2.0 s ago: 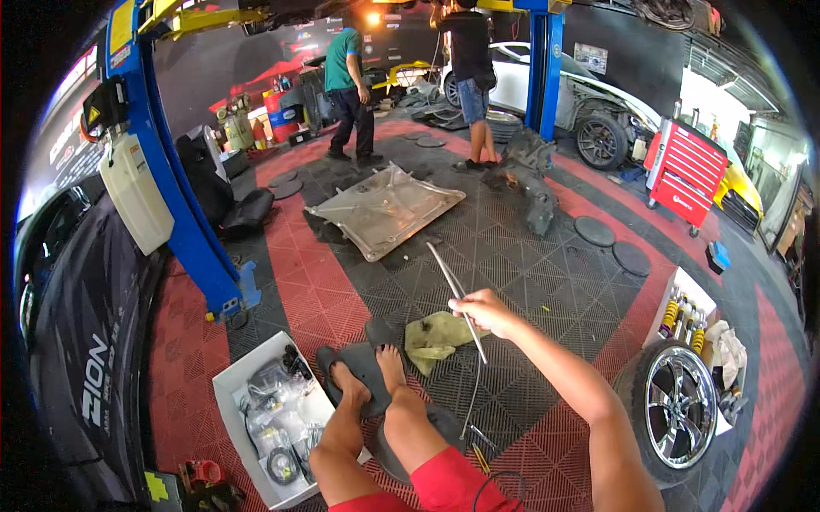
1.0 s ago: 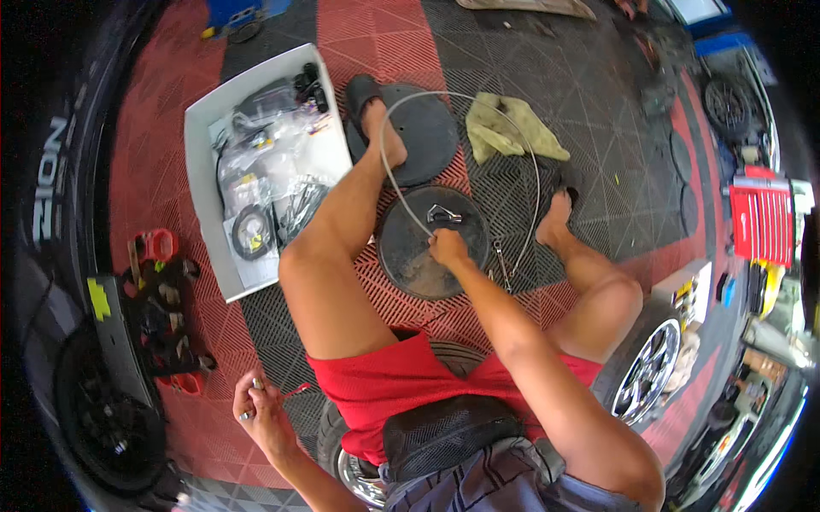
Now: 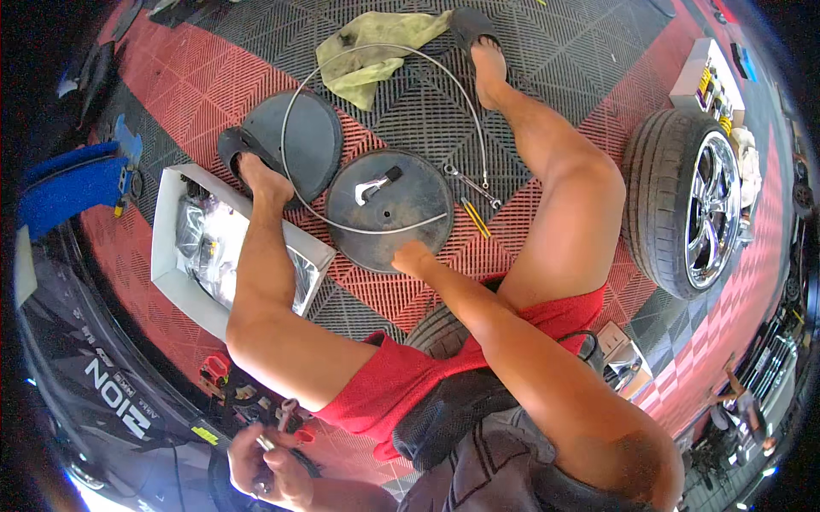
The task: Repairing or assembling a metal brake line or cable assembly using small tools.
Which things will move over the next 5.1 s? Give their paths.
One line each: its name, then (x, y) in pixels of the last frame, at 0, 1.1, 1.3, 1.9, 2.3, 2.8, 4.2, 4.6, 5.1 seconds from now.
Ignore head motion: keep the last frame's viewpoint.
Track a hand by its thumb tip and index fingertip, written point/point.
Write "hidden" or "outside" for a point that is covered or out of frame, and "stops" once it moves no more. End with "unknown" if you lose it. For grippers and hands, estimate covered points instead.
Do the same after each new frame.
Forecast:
small metal hose fitting: (261, 486) (375, 240) (373, 244) (378, 297) (366, 287) (357, 301) (352, 281) (382, 222) (384, 209)
small silver wrench: (286, 413) (450, 199) (460, 214) (485, 268) (488, 187) (460, 207) hidden (365, 310) (365, 310)
left hand: (270, 456)/(247, 424) (398, 226)/(383, 208) (396, 234)/(381, 219) (404, 272)/(394, 254) (404, 257)/(390, 235) (389, 264)/(392, 248) (352, 259)/(348, 243) (390, 211)/(387, 213) (384, 208)/(387, 209)
right hand: (396, 266)/(397, 263) (468, 218)/(458, 204) (459, 249)/(451, 235) (490, 241)/(474, 205) (479, 196)/(474, 170) (457, 220)/(456, 189) (395, 194)/(393, 184) (401, 234)/(378, 210) (395, 207)/(393, 188)

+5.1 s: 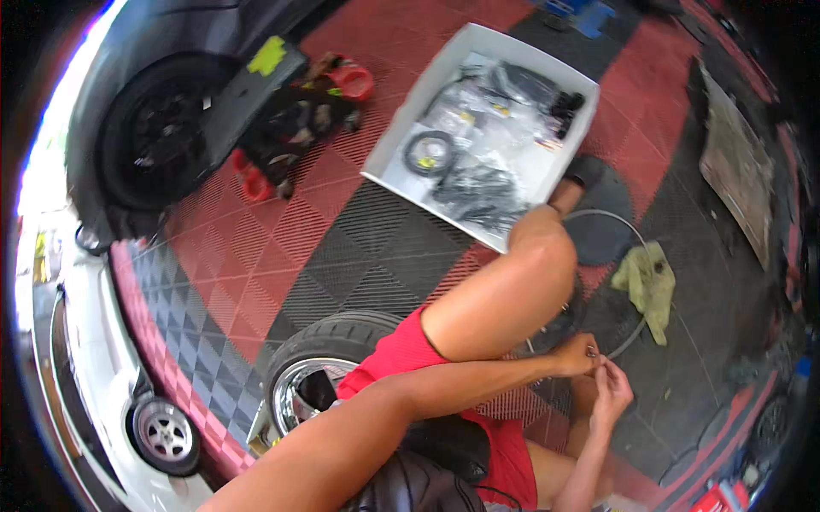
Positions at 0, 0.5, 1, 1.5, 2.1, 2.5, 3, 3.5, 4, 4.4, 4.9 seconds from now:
small metal hose fitting: (596, 356) (612, 363) (618, 380) (604, 356) (604, 483) (622, 491) hidden hidden hidden hidden hidden
left hand: (602, 361)/(592, 355) (575, 334)/(571, 333) (570, 328)/(565, 327) (546, 295)/(541, 295) (620, 398)/(609, 393) (613, 497)/(625, 475) (445, 265)/(446, 272) (283, 329)/(287, 333) (282, 339)/(282, 339) (289, 344)/(287, 344) (295, 344)/(293, 344)
right hand: (602, 369)/(608, 361) (611, 366)/(616, 359) (616, 381)/(622, 374) (604, 362)/(612, 352) (596, 480)/(633, 484) (610, 492)/(639, 504) (640, 477)/(666, 463) (621, 269)/(632, 243) (272, 171)/(273, 160) (241, 168)/(238, 166) (251, 160)/(251, 159)

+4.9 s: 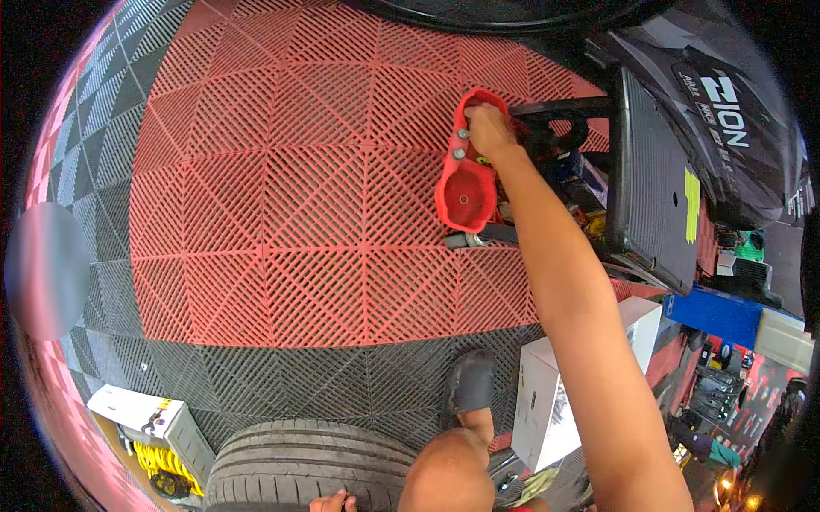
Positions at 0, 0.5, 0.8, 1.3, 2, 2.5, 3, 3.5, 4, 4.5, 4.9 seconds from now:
steel bolt: hidden (476, 228) (541, 412) (599, 496) outside outside outside outside outside outside outside
left hand: (352, 496)/(344, 490) (352, 496)/(345, 490) (343, 491)/(337, 488) (333, 479)/(325, 472) (372, 474)/(357, 464) outside outside outside outside outside outside
right hand: (473, 120)/(469, 113) (485, 234)/(486, 228) (550, 412)/(543, 405) (603, 499)/(605, 488) outside outside outside outside outside outside outside

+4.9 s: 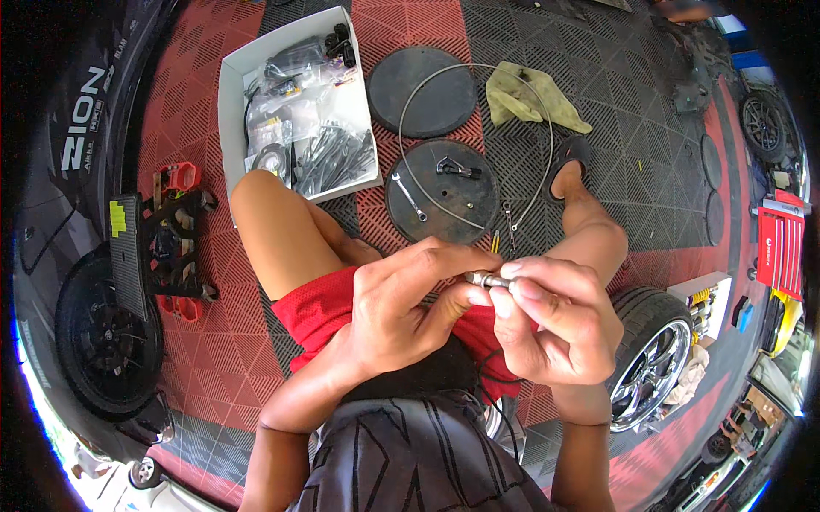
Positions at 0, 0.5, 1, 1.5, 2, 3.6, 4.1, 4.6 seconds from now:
small metal hose fitting: (477, 278) (478, 274) (475, 278) (475, 289) (471, 293) (468, 291) (452, 276) (437, 264)
steel bolt: (500, 282) (524, 278) (500, 285) (499, 290) (494, 292) (508, 315) (518, 305) (557, 252)
left hand: (488, 288)/(487, 257) (484, 284)/(487, 255) (488, 293)/(486, 261) (488, 296)/(485, 273) (483, 292)/(478, 276) (465, 301)/(482, 270) unknown
right hand: (496, 294)/(523, 273) (524, 288)/(555, 264) (507, 293)/(528, 273) (499, 297)/(513, 282) (493, 296)/(507, 288) (509, 319)/(534, 295) (525, 309)/(543, 285) (553, 271)/(568, 251)

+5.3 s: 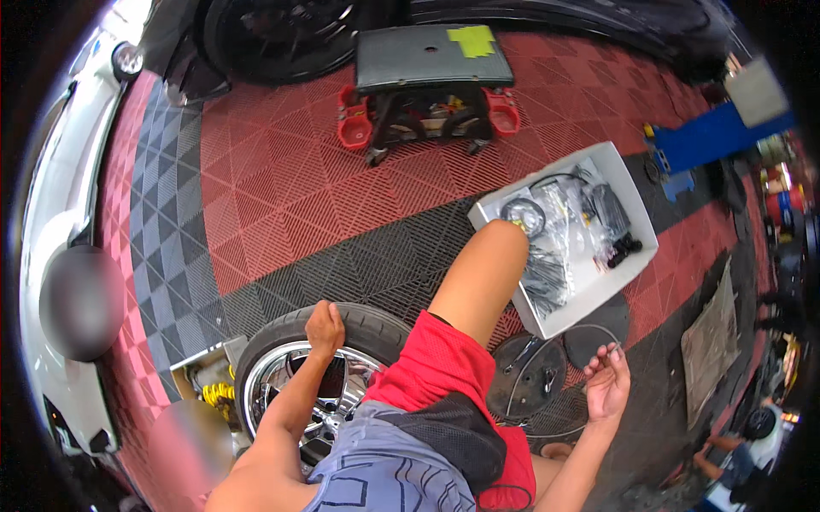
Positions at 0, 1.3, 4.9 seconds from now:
left hand: (331, 304)/(329, 311) (344, 311)/(338, 318) outside
right hand: (615, 354)/(610, 344) (420, 244)/(426, 238) outside

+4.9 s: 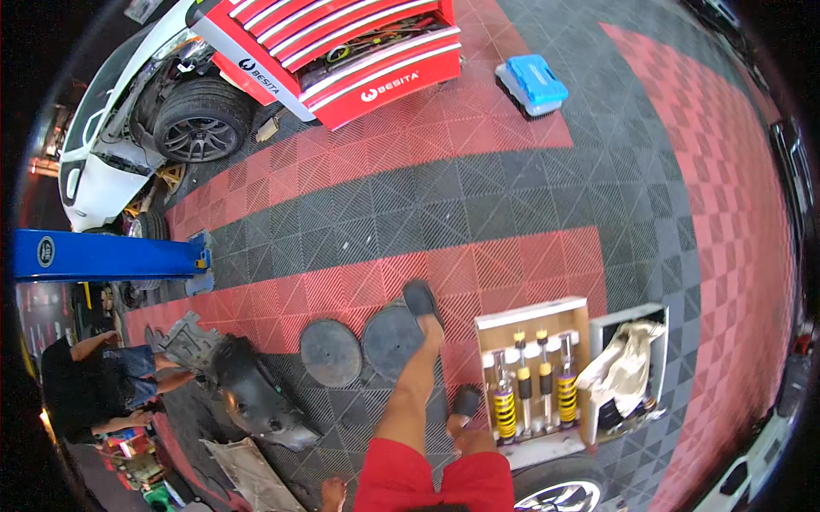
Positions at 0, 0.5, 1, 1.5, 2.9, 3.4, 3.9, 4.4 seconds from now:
small yellow-handled screwdriver: hidden hidden hidden hidden (379, 42) (364, 15) (335, 36) (238, 101)
silver T-handle socket wrench: hidden hidden (364, 51) (364, 51) (387, 62) (363, 44) stops
left hand: (335, 474)/(341, 477) (310, 282)/(319, 287) (366, 281)/(374, 285) (374, 233)/(385, 238) (374, 182)/(387, 190) (381, 176)/(395, 180) (390, 217)/(402, 219) (459, 348)/(471, 345)
right hand: (514, 511)/outside (511, 242)/(519, 254) (393, 56)/(388, 45) (399, 61)/(398, 53) (380, 40)/(382, 42) (366, 17)/(366, 18) (332, 34)/(335, 42) (239, 104)/(245, 113)

